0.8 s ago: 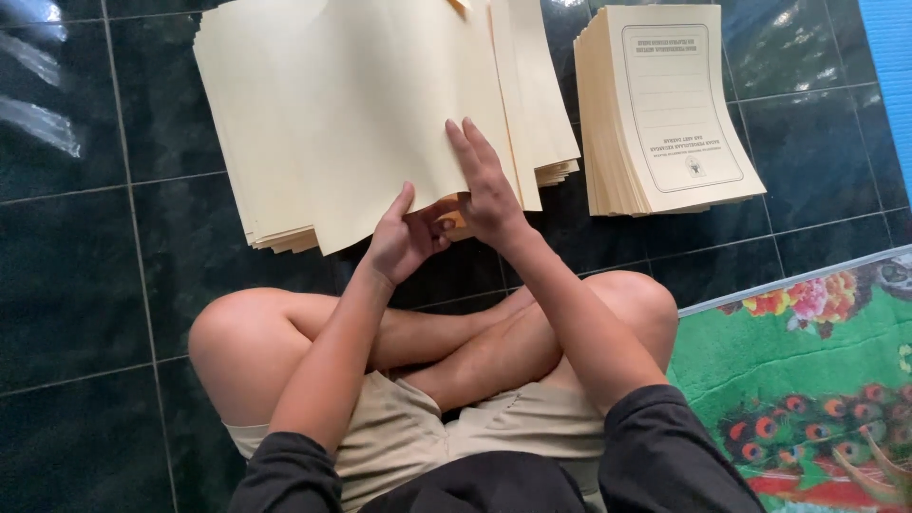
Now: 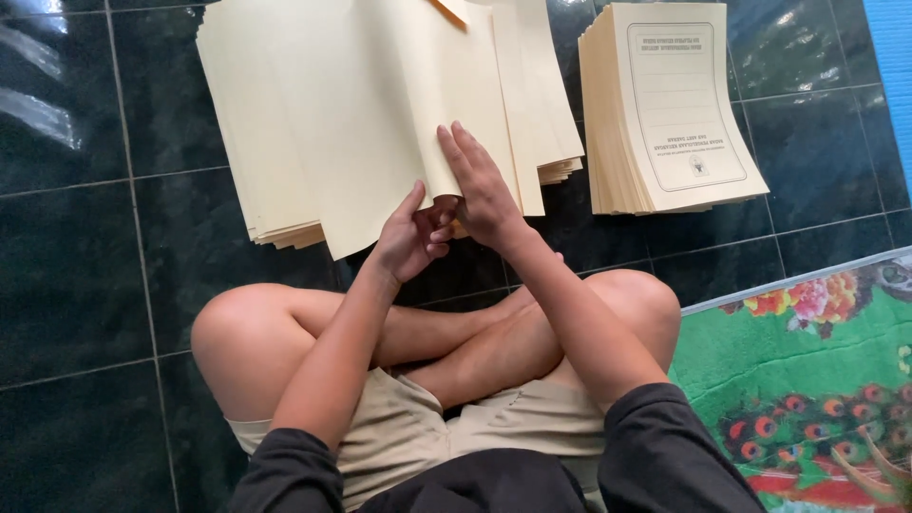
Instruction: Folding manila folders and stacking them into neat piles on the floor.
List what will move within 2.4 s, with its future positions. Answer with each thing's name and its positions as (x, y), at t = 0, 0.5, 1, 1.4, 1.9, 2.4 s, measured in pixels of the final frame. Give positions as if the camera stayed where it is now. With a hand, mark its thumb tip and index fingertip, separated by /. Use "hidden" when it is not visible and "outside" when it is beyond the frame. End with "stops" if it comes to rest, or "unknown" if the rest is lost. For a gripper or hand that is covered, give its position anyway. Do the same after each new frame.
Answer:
unfolded cream manila folder sheet: (410, 105) (408, 108) (392, 107) (392, 106) (387, 105) (372, 101)
left hand: (414, 177)/(450, 203) (405, 174)/(447, 200) (428, 183)/(452, 202) (444, 198)/(454, 195) (435, 192)/(448, 191) (410, 182)/(417, 189)
right hand: (457, 191)/(440, 129) (434, 191)/(434, 134) (477, 213)/(475, 163) (487, 227)/(486, 209) (475, 204)/(476, 175) (508, 170)/(518, 167)

